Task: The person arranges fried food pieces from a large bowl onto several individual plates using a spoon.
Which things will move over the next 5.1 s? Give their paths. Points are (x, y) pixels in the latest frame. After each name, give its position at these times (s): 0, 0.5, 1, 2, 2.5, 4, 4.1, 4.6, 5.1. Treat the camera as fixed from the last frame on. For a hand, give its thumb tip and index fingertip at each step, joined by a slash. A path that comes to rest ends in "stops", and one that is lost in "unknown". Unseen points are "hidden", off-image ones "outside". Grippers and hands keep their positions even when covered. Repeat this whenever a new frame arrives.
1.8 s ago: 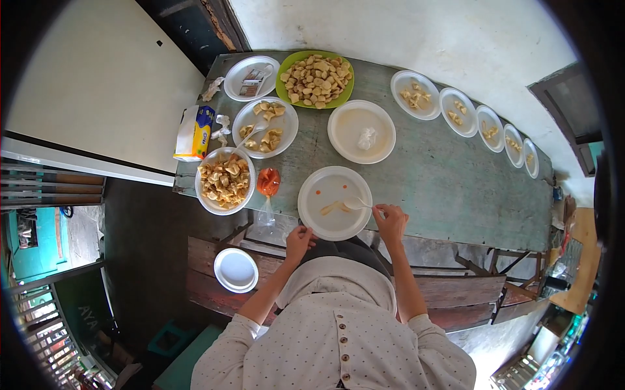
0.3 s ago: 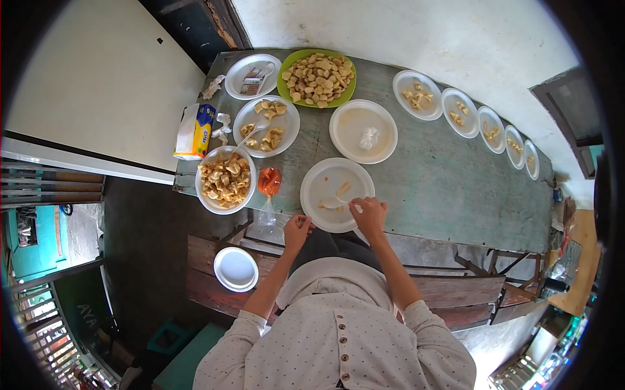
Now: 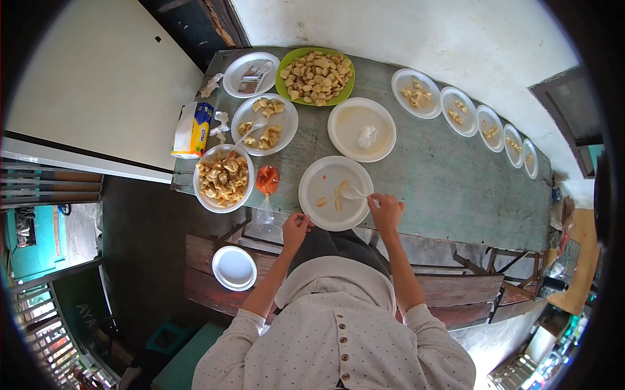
white plate with sauce streaks: (336, 193) (336, 193) (336, 193) (346, 197) (347, 200) (349, 199) (349, 199) (344, 196) (345, 197)
white plastic spoon: (356, 195) (358, 197) (349, 198) (368, 196) (351, 207) (354, 206) (365, 201) (368, 202) (359, 198)
right hand: (369, 199)/(371, 199) (369, 200)/(372, 200) (363, 201)/(365, 200) (382, 203)/(386, 202) (366, 210)/(368, 210) (369, 208)/(371, 208) (378, 205)/(380, 205) (383, 207)/(385, 207) (374, 200)/(376, 200)

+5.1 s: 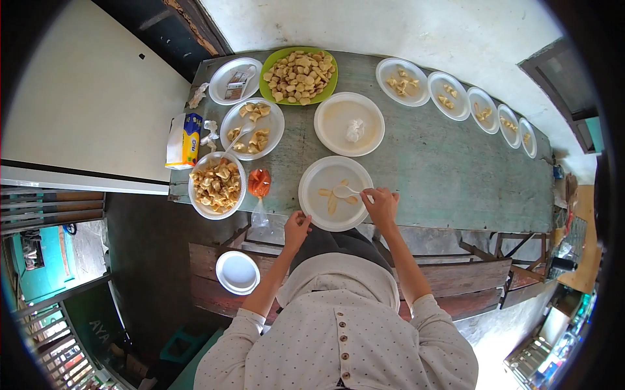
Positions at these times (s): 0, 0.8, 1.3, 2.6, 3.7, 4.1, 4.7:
white plastic spoon: (351, 193) (349, 201) (366, 196) (360, 193) (336, 198) (357, 196) (365, 198)
left hand: (311, 216)/(306, 213) (325, 226)/(323, 232) (321, 224)/(322, 227) (306, 212)/(303, 205) (314, 222)/(309, 221) (315, 222)/(309, 221) (320, 227)/(316, 228)
right hand: (366, 194)/(368, 194) (363, 204)/(365, 204) (379, 200)/(381, 200) (375, 198)/(378, 198) (352, 201)/(355, 200) (370, 199)/(372, 199) (378, 202)/(380, 202)

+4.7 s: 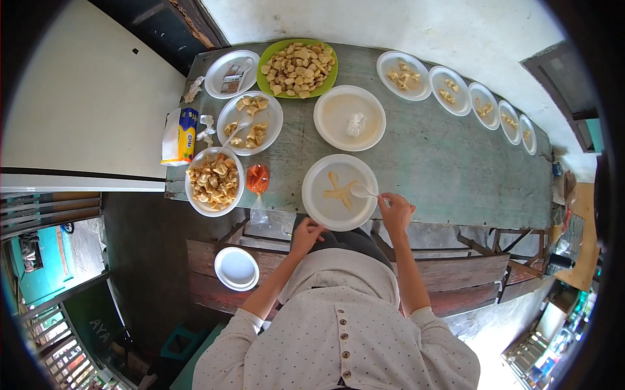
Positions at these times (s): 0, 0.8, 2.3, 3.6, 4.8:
white plastic spoon: (366, 194) (370, 193) (374, 191) (351, 195) (349, 195)
left hand: (320, 223)/(316, 225) (315, 212)/(313, 212) (310, 206)/(306, 209) (320, 217)/(314, 220) (322, 216)/(315, 220)
right hand: (380, 198)/(382, 198) (382, 198)/(383, 198) (390, 199)/(392, 198) (364, 200)/(367, 199) (366, 198)/(368, 198)

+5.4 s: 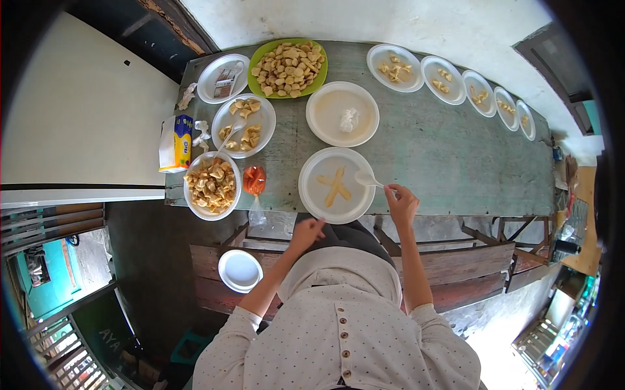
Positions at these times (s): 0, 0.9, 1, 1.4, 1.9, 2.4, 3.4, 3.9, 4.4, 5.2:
white plate with sauce streaks: (337, 185) (341, 189) (341, 189) (341, 189) (341, 189) (342, 187) (317, 179) (313, 173) stops
white plastic spoon: (371, 182) (338, 195) (336, 195) (345, 191) (344, 189) (344, 189) (327, 171) (308, 157) (282, 131) (255, 123)
white plastic spoon: (232, 131) (232, 131) (232, 131) (232, 131) (232, 131) (232, 131) (232, 131) (232, 131) (234, 132) (234, 144)
left hand: (323, 221)/(319, 230) (318, 215)/(314, 216) (318, 215)/(314, 216) (318, 216)/(315, 217) (318, 216)/(314, 217) (318, 213)/(315, 214) (286, 198)/(270, 184) (227, 139)/(221, 133) (223, 145)/(221, 142) (222, 160)/(223, 155)
right hand: (387, 189)/(390, 189) (354, 197)/(357, 196) (353, 196)/(356, 195) (360, 193)/(362, 193) (361, 191)/(364, 191) (361, 191)/(364, 191) (346, 175)/(348, 175) (326, 156)/(325, 164) (299, 133)/(304, 140) (269, 115)/(280, 123)

